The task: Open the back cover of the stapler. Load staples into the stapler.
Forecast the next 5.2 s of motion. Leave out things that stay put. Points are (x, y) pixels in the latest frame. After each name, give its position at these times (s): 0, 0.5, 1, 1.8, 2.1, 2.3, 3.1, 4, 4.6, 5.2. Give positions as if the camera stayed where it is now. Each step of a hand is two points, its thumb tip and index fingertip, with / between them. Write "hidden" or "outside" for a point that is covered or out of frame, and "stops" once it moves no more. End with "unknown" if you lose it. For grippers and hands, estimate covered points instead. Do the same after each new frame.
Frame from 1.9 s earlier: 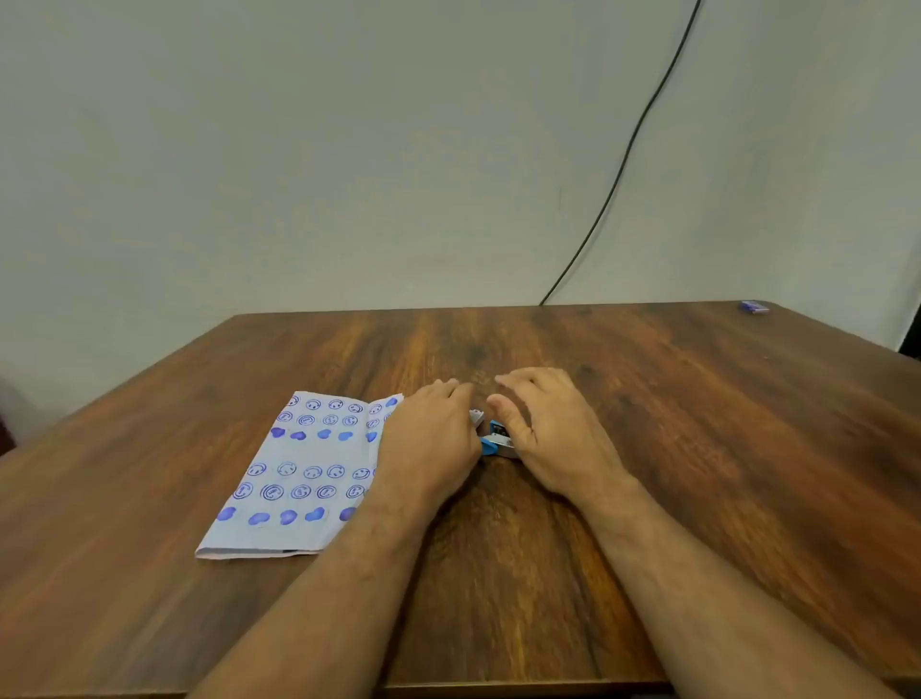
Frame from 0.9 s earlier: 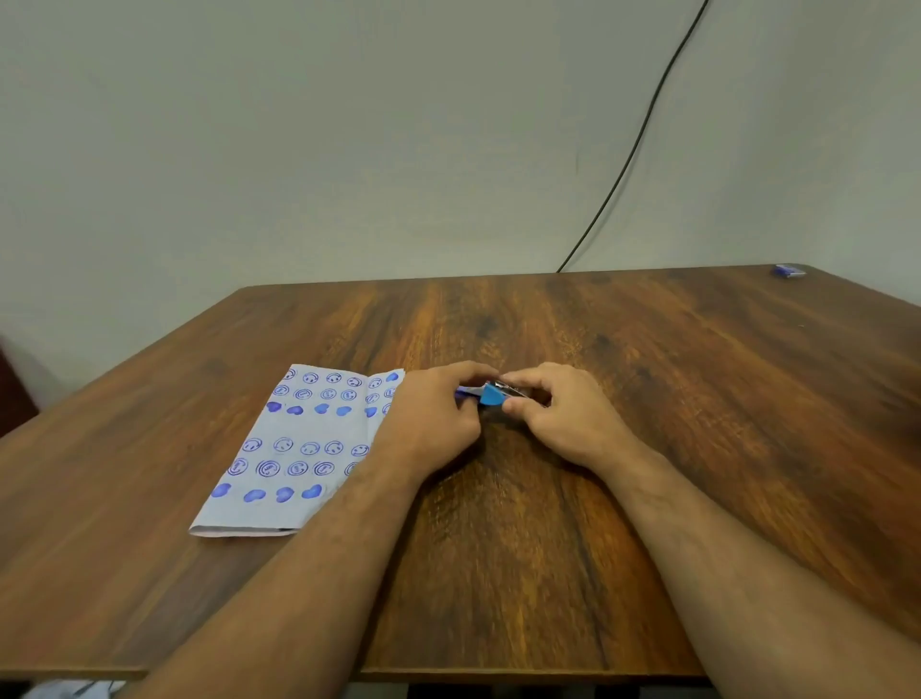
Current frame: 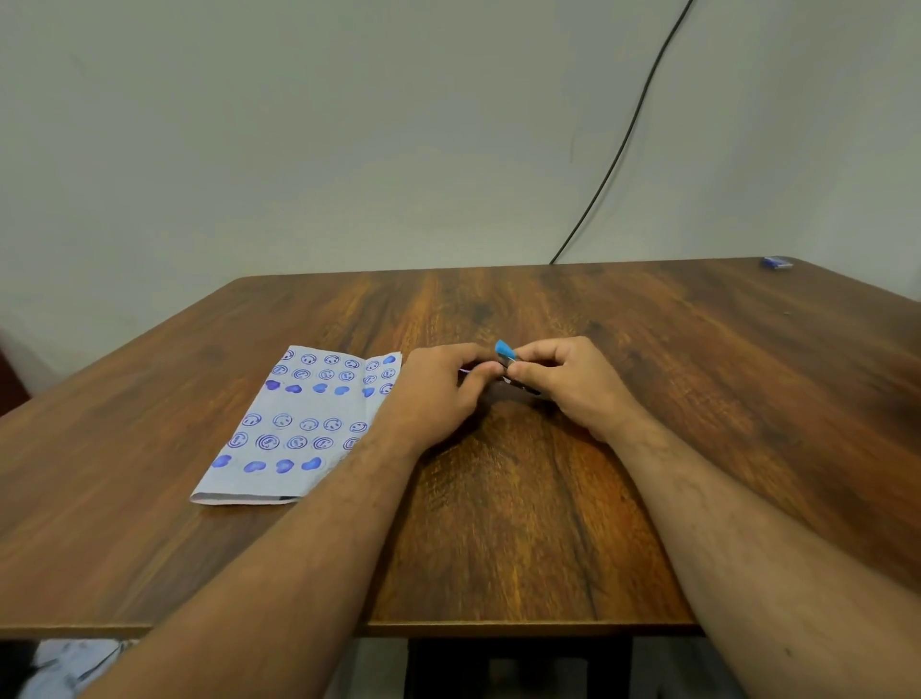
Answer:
blue and metal stapler: (507, 369) (501, 375) (497, 373) (493, 376) (505, 384) (519, 386) (502, 385) (520, 383) (503, 385) (501, 372)
left hand: (495, 361)/(506, 358) (488, 370)/(488, 368) (486, 373)/(483, 372) (479, 372)/(469, 379) (473, 381)/(484, 372) (481, 390)/(497, 378) (488, 404)/(480, 385) (489, 408)/(472, 393) (488, 403)/(470, 390) (473, 366)/(457, 357)
right hand: (508, 364)/(500, 363) (499, 375)/(495, 367) (501, 380)/(491, 365) (493, 382)/(484, 361) (504, 361)/(493, 347) (531, 335)/(535, 314) (522, 365)/(511, 373) (504, 381)/(496, 379) (528, 372)/(513, 368) (531, 363)/(500, 361)

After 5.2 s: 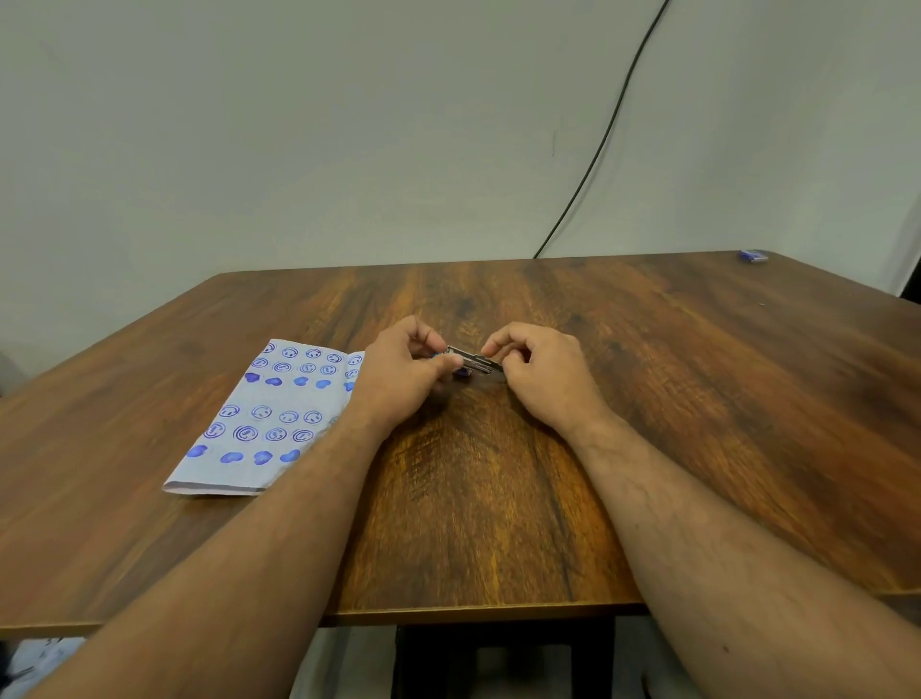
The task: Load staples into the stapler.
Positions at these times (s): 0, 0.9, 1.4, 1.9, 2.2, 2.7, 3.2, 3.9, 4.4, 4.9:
blue and metal stapler: (482, 363) (488, 367) (486, 367) (483, 361) (486, 362) (487, 373) (519, 387) stops
small blue and white staple box: (460, 372) (460, 372) (460, 372) (460, 372) (460, 372) (460, 372) (460, 372) (454, 368) (459, 335) (450, 332)
left hand: (455, 359)/(439, 350) (454, 367)/(446, 343) (456, 373)/(464, 357) (452, 383)/(449, 305) (457, 384)/(475, 334) (464, 374)/(476, 363) (442, 372)/(468, 339) (444, 367)/(451, 347) (455, 346)/(457, 317) (449, 355)/(460, 333)
right hand: (513, 355)/(482, 353) (514, 363)/(470, 354) (515, 359)/(493, 328) (509, 358)/(489, 345) (506, 356)/(492, 343) (506, 348)/(489, 346) (504, 356)/(496, 351) (495, 409)/(499, 409) (522, 372)/(526, 376) (528, 369)/(500, 370)

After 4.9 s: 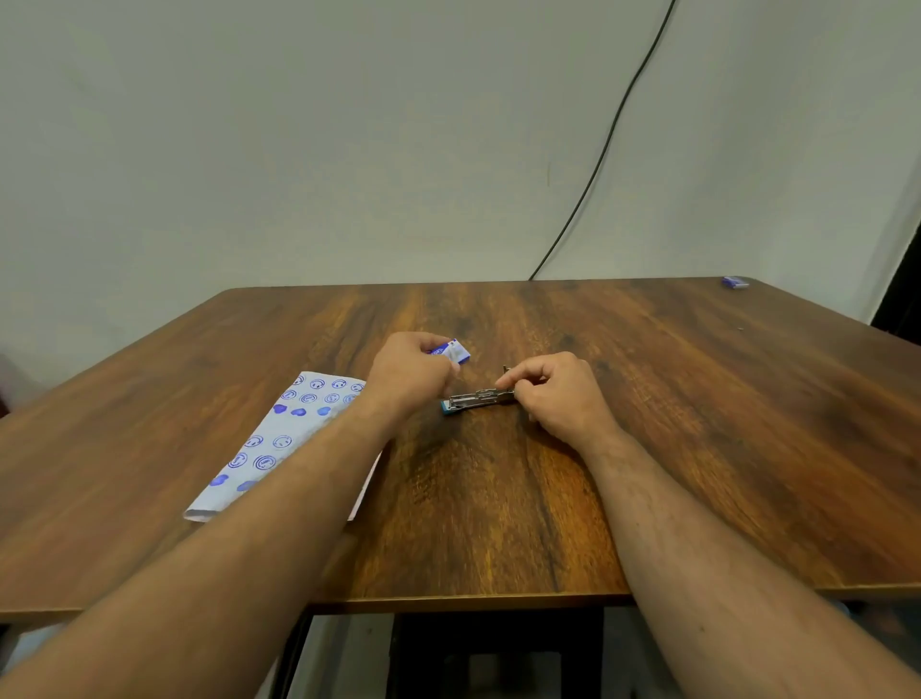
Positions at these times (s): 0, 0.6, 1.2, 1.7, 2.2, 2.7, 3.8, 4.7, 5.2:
small blue and white staple box: (452, 352) (478, 388) (481, 380) (477, 384) (475, 379) (472, 373) (466, 375) (471, 381) (476, 389)
left hand: (449, 371)/(459, 352) (453, 408)/(490, 373) (463, 398)/(486, 365) (464, 399)/(485, 367) (447, 375)/(469, 356) (464, 377)/(465, 355) (452, 372)/(449, 355) (458, 376)/(456, 361) (460, 380)/(465, 370)
right hand: (521, 386)/(496, 386) (518, 379)/(499, 392) (506, 357)/(513, 403) (496, 360)/(502, 395) (513, 379)/(505, 399) (510, 385)/(505, 404) (523, 379)/(510, 364) (488, 387)/(476, 382) (487, 390)/(473, 387)

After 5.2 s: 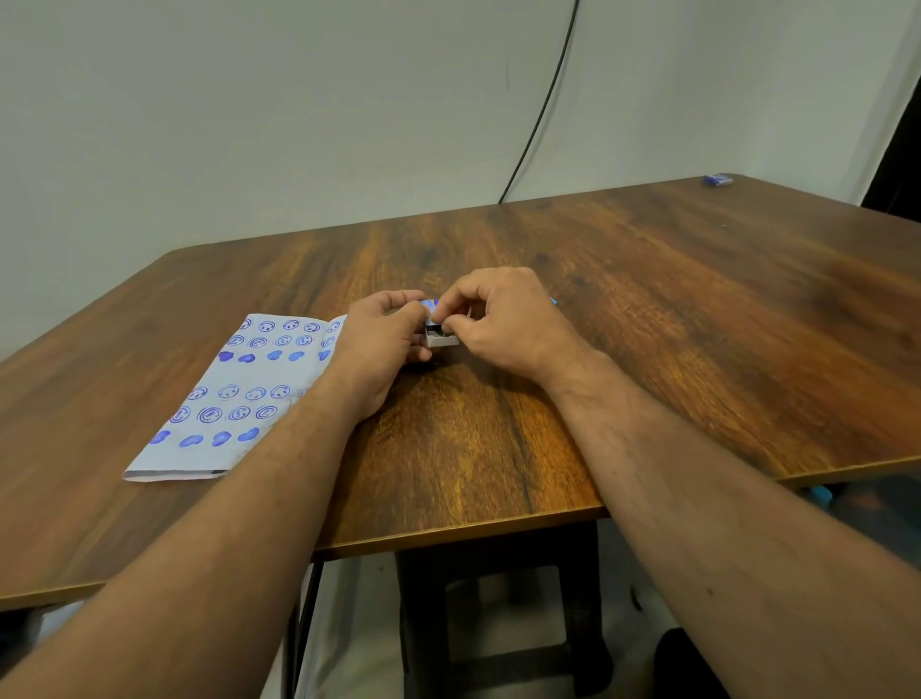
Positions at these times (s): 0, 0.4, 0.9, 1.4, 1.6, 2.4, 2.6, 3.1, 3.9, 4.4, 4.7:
small blue and white staple box: (435, 316) (436, 311) (435, 311) (438, 311) (439, 313) (432, 306) (430, 306) (429, 304) (420, 296) (418, 292) (424, 288)
left hand: (421, 311)/(427, 300) (422, 312)/(431, 299) (423, 308)/(429, 297) (427, 311)/(429, 299) (427, 314)/(429, 300) (421, 308)/(422, 297) (422, 305)/(422, 294) (414, 301)/(416, 286) (406, 291)/(408, 283) (412, 291)/(408, 272) (422, 292)/(415, 263)
right hand: (449, 317)/(434, 315) (465, 319)/(426, 318) (468, 315)/(434, 320) (449, 324)/(435, 330) (442, 333)/(433, 334) (438, 324)/(432, 323) (436, 308)/(434, 308) (466, 298)/(471, 293) (454, 308)/(454, 301) (448, 309)/(442, 309) (452, 318)/(447, 330)

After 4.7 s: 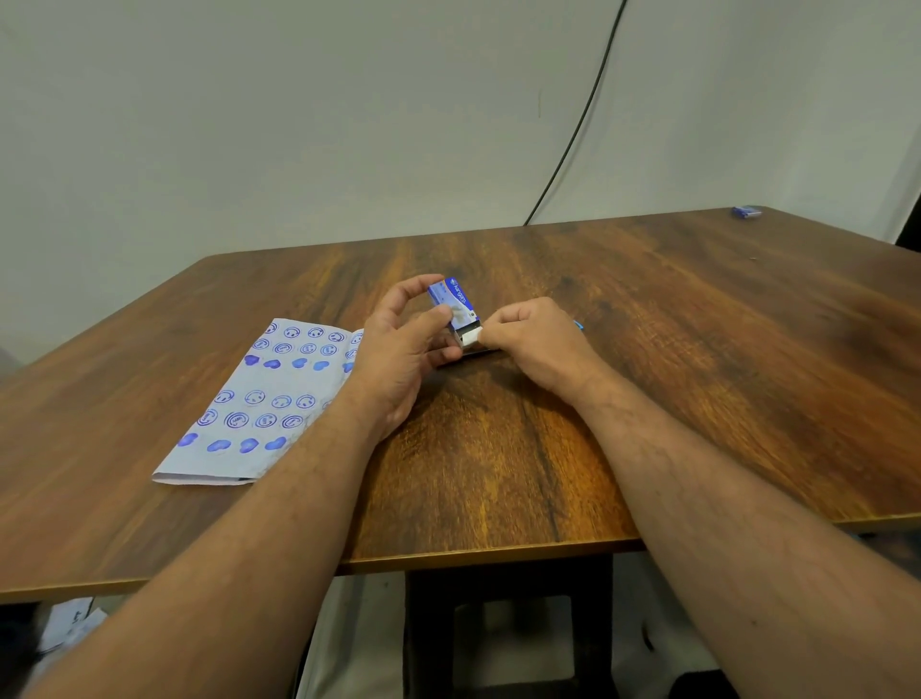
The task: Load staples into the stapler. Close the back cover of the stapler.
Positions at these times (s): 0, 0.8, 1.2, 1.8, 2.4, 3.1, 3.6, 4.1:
small blue and white staple box: (455, 307) (463, 307) (431, 308) (446, 325) stops
short strip of staples: hidden hidden hidden hidden (480, 311) (475, 309) (475, 310) (464, 321)
left hand: (452, 311)/(446, 281) (474, 349)/(460, 284) (448, 316)/(411, 288) (451, 327)/(430, 300) (488, 315)/(492, 309) (465, 316)/(473, 307) (463, 316)/(473, 308) (462, 315)/(469, 314)
right hand: (480, 337)/(474, 349) (480, 325)/(481, 347) (522, 326)/(496, 333) (505, 325)/(486, 316) (481, 306)/(478, 299) (486, 307)/(481, 302) (485, 308)/(479, 300) (475, 318)/(469, 306)

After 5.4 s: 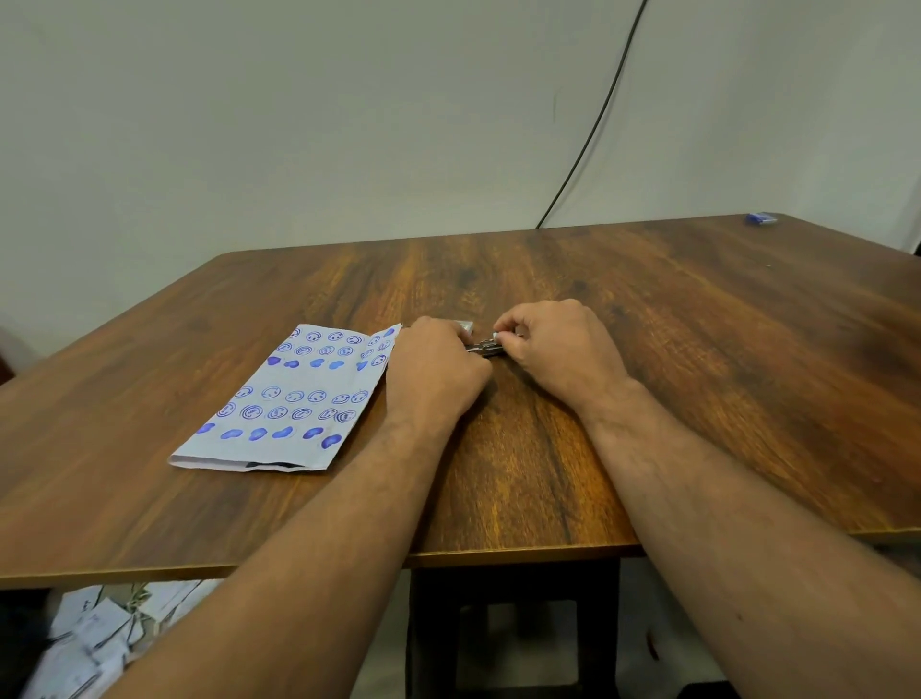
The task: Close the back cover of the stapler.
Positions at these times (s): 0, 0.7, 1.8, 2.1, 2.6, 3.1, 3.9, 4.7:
short strip of staples: (495, 336) (493, 344) (495, 346) (482, 352) hidden hidden hidden hidden
left hand: (470, 358)/(476, 353) (468, 346)/(479, 334) stops
right hand: (499, 326)/(491, 326) (503, 331)/(493, 333) (514, 338)/(498, 345) (513, 340)/(482, 346) (510, 343)/(479, 350) (508, 343)/(479, 349) (499, 340)/(494, 334) (496, 340)/(481, 338)

